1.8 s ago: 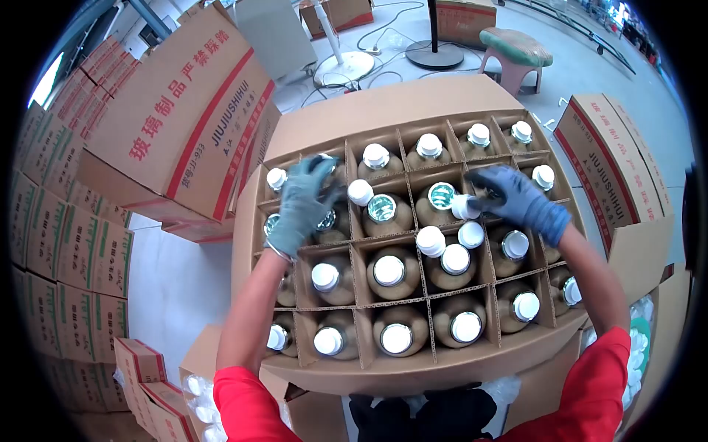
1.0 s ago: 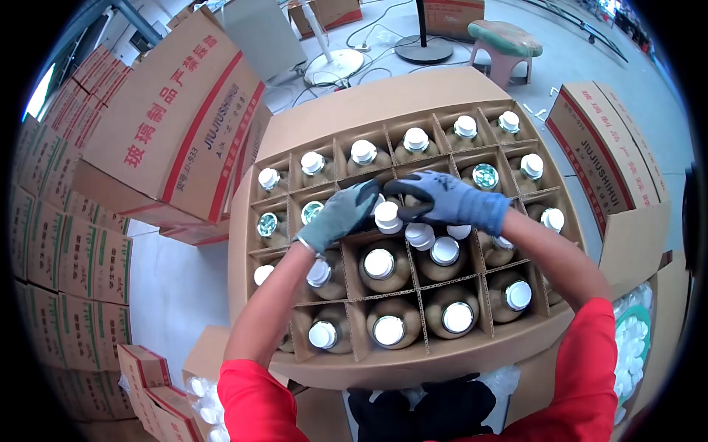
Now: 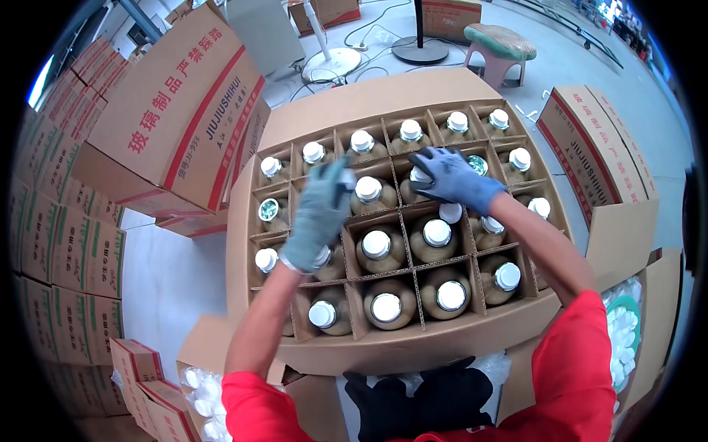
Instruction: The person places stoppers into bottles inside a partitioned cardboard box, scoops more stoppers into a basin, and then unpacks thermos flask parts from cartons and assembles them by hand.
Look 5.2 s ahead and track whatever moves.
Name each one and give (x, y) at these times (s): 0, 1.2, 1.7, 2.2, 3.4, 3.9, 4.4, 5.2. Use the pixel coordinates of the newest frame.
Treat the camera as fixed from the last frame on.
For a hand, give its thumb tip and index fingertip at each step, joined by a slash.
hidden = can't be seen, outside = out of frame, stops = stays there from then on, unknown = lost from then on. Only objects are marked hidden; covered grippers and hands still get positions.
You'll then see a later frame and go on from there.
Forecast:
white bottle stopper: (346, 179) hidden hidden (314, 199) stops
green basin of white stoppers: (623, 340) (623, 340) (623, 340) (623, 340) (623, 340) (623, 340) (609, 359) (622, 174)
left hand: (347, 194)/(346, 159) (340, 206)/(315, 174) (335, 197)/(308, 177) (431, 328)/(420, 298) (276, 202)/(273, 193) (283, 196)/(282, 188) (513, 345)/(538, 317) (571, 288)/(589, 267)
right hand: (421, 190)/(415, 160) (457, 159)/(464, 139) (534, 254)/(547, 216) (595, 362)/(606, 344) (540, 253)/(567, 228) (547, 264)/(575, 236) (583, 402)/(582, 385) (636, 213)/(629, 206)

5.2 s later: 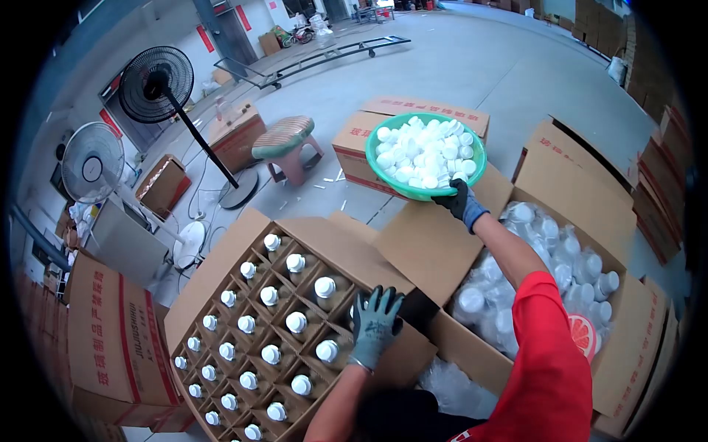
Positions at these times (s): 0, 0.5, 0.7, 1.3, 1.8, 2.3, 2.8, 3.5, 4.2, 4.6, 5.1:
green basin of white stoppers: (426, 155) (428, 130) stops
red plastic basin: (581, 337) (581, 337) (581, 337) (573, 349) (553, 330) (495, 385) (447, 384) (443, 389) (453, 387) (465, 383) (455, 380)
small knife with pale handle: hidden hidden hidden hidden hidden hidden hidden hidden hidden (540, 386) (480, 399)
left hand: (401, 321)/(402, 295) (405, 324)/(407, 297) (404, 324)/(406, 299) outside outside (475, 414)/(466, 401) (434, 419)/(436, 410) (431, 424)/(430, 415) (448, 423)/(441, 410) (454, 427)/(450, 413) (451, 419)/(449, 406)
right hand: (451, 180)/(444, 179) (421, 151)/(423, 151) (421, 243)/(417, 234) (526, 383)/(540, 360) (580, 344)/(581, 336) outside/(502, 435) (549, 392)/(553, 381) (528, 340)/(530, 340) (578, 335)/(572, 332) (549, 380)/(541, 370) (549, 367)/(549, 357)

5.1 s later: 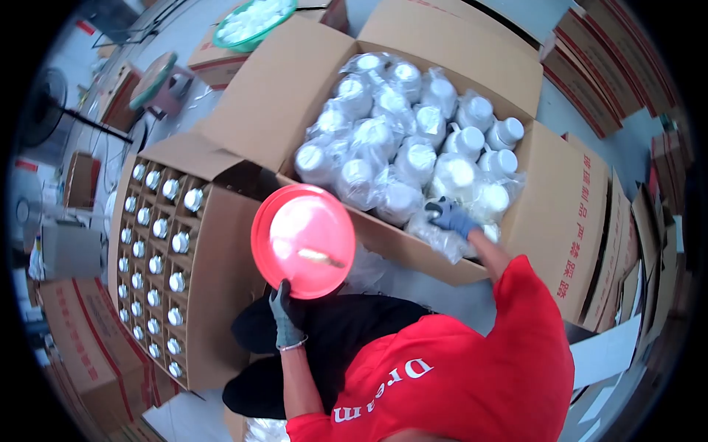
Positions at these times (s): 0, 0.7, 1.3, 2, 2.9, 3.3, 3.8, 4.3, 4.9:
red plastic basin: (303, 241) (291, 249) (291, 250) (299, 238) (302, 236) (306, 235) (311, 232) (314, 230) (331, 228)
small knife with pale handle: (319, 256) (309, 261) (310, 262) (318, 251) (318, 248) (323, 246) (327, 244) (329, 242) (343, 245)
left hand: (285, 280)/(287, 267) (281, 282)/(289, 274) (286, 279)/(289, 270) (295, 262)/(299, 254) (287, 271)/(290, 264) (290, 268)/(291, 260) (293, 264)/(294, 257) (297, 260)/(296, 253) (305, 263)/(304, 251)
right hand: (427, 220)/(428, 209) (415, 185)/(419, 185) (427, 182)/(429, 181) (453, 190)/(456, 169) (426, 153)/(428, 152) (431, 160)/(432, 160) (428, 161)/(430, 161) (426, 160)/(428, 159) (437, 134)/(437, 131)

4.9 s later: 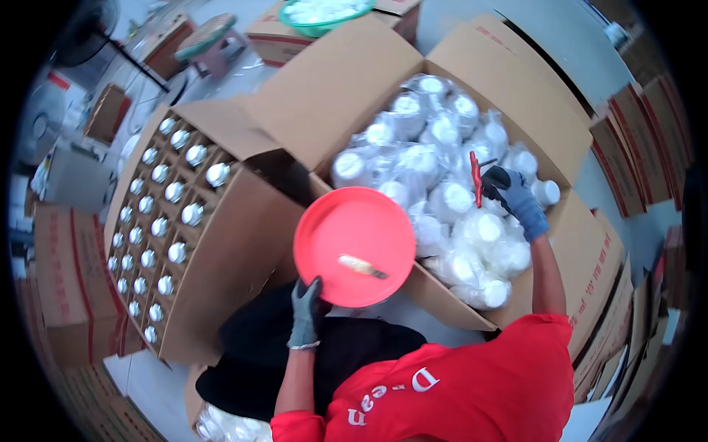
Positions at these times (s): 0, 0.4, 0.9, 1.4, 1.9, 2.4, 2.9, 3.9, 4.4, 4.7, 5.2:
red plastic basin: (354, 246) (272, 244) (151, 248) stops
small knife with pale handle: (362, 266) (292, 272) (161, 241) stops
red pronged hand tool: (477, 178) (289, 254) (154, 239) stops
open carton of cream thermos shells: (227, 425) (227, 425) (227, 425) outside outside outside (261, 431) (238, 410) (250, 417) stops
left hand: (321, 277)/(322, 263) (243, 291)/(245, 277) (161, 284)/(165, 271) (274, 411)/(274, 413) (266, 403)/(269, 403) (291, 427)/(279, 429) (252, 403)/(251, 404) (223, 360)/(218, 358) outside outside outside/(221, 441)
right hand: (487, 184)/(487, 180) (363, 225)/(355, 205) (303, 308)/(293, 294) (248, 331)/(235, 310) (225, 412)/(211, 410) (202, 389)/(193, 385) (183, 352)/(172, 352) (199, 389)/(197, 385) (225, 406)/(219, 403) (233, 410)/(223, 411) (230, 435)/(221, 433)

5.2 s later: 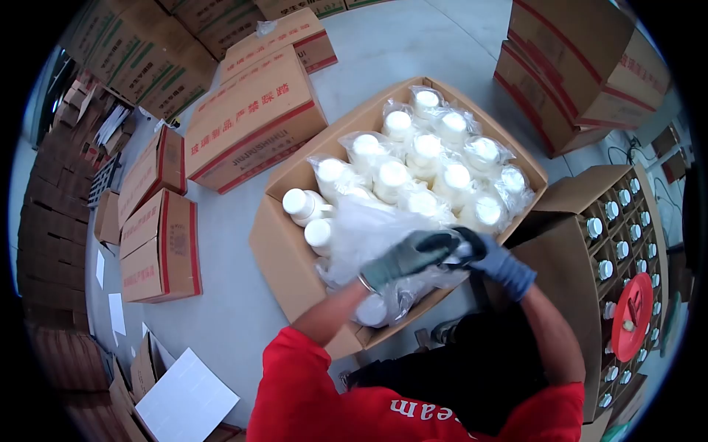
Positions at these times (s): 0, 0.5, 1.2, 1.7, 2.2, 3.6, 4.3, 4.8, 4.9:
bunch of clear plastic bags: (387, 238) (491, 271) (496, 277) (496, 262) (505, 284) (506, 283) (512, 287) (537, 286) (545, 295)
left hand: (446, 254)/(455, 241) (337, 174)/(334, 180) (439, 175)/(436, 168) (388, 142)/(388, 146) (525, 289)/(535, 279) (486, 201)/(457, 166) (538, 278)/(541, 273) (544, 278)/(554, 264) (560, 302)/(568, 285)
right hand: (457, 266)/(453, 230) (533, 268)/(536, 262) (543, 299)/(544, 295) (551, 281)/(547, 270) (545, 302)/(552, 283) (545, 305)/(549, 288) (542, 313)/(543, 298) (556, 311)/(574, 279) (562, 318)/(577, 288)

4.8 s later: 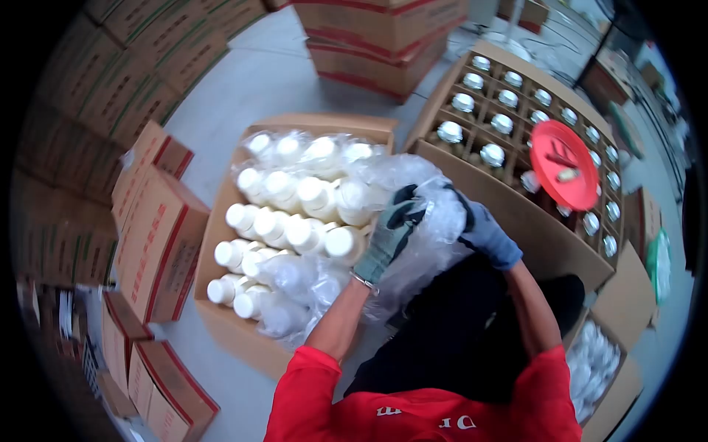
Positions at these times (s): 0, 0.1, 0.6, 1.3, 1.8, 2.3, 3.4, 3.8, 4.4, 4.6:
bunch of clear plastic bags: (418, 227) (431, 228) (501, 319) (502, 341) (504, 331) (515, 313) (537, 327) (546, 334) (522, 315) (556, 329)
cream plastic thermos shell: (227, 291) (227, 291) (227, 291) (227, 291) (227, 291) (227, 291) (227, 291) (224, 294) (334, 247) (381, 293)
left hand: (414, 216)/(415, 198) (443, 225)/(444, 203) (400, 254)/(401, 245) (358, 293)/(351, 274) (385, 301)/(377, 280) (386, 311)/(384, 299) (267, 293)/(259, 289) (259, 289)/(252, 282) (359, 302)/(352, 282) (378, 320)/(374, 301)
right hand: (448, 234)/(444, 195) (462, 234)/(456, 199) (529, 335)/(534, 333) (521, 322)/(532, 319) (469, 381)/(475, 377) (530, 325)/(527, 327) (543, 341)/(544, 337) (530, 357)/(530, 358) (508, 319)/(518, 311) (536, 358)/(550, 351)

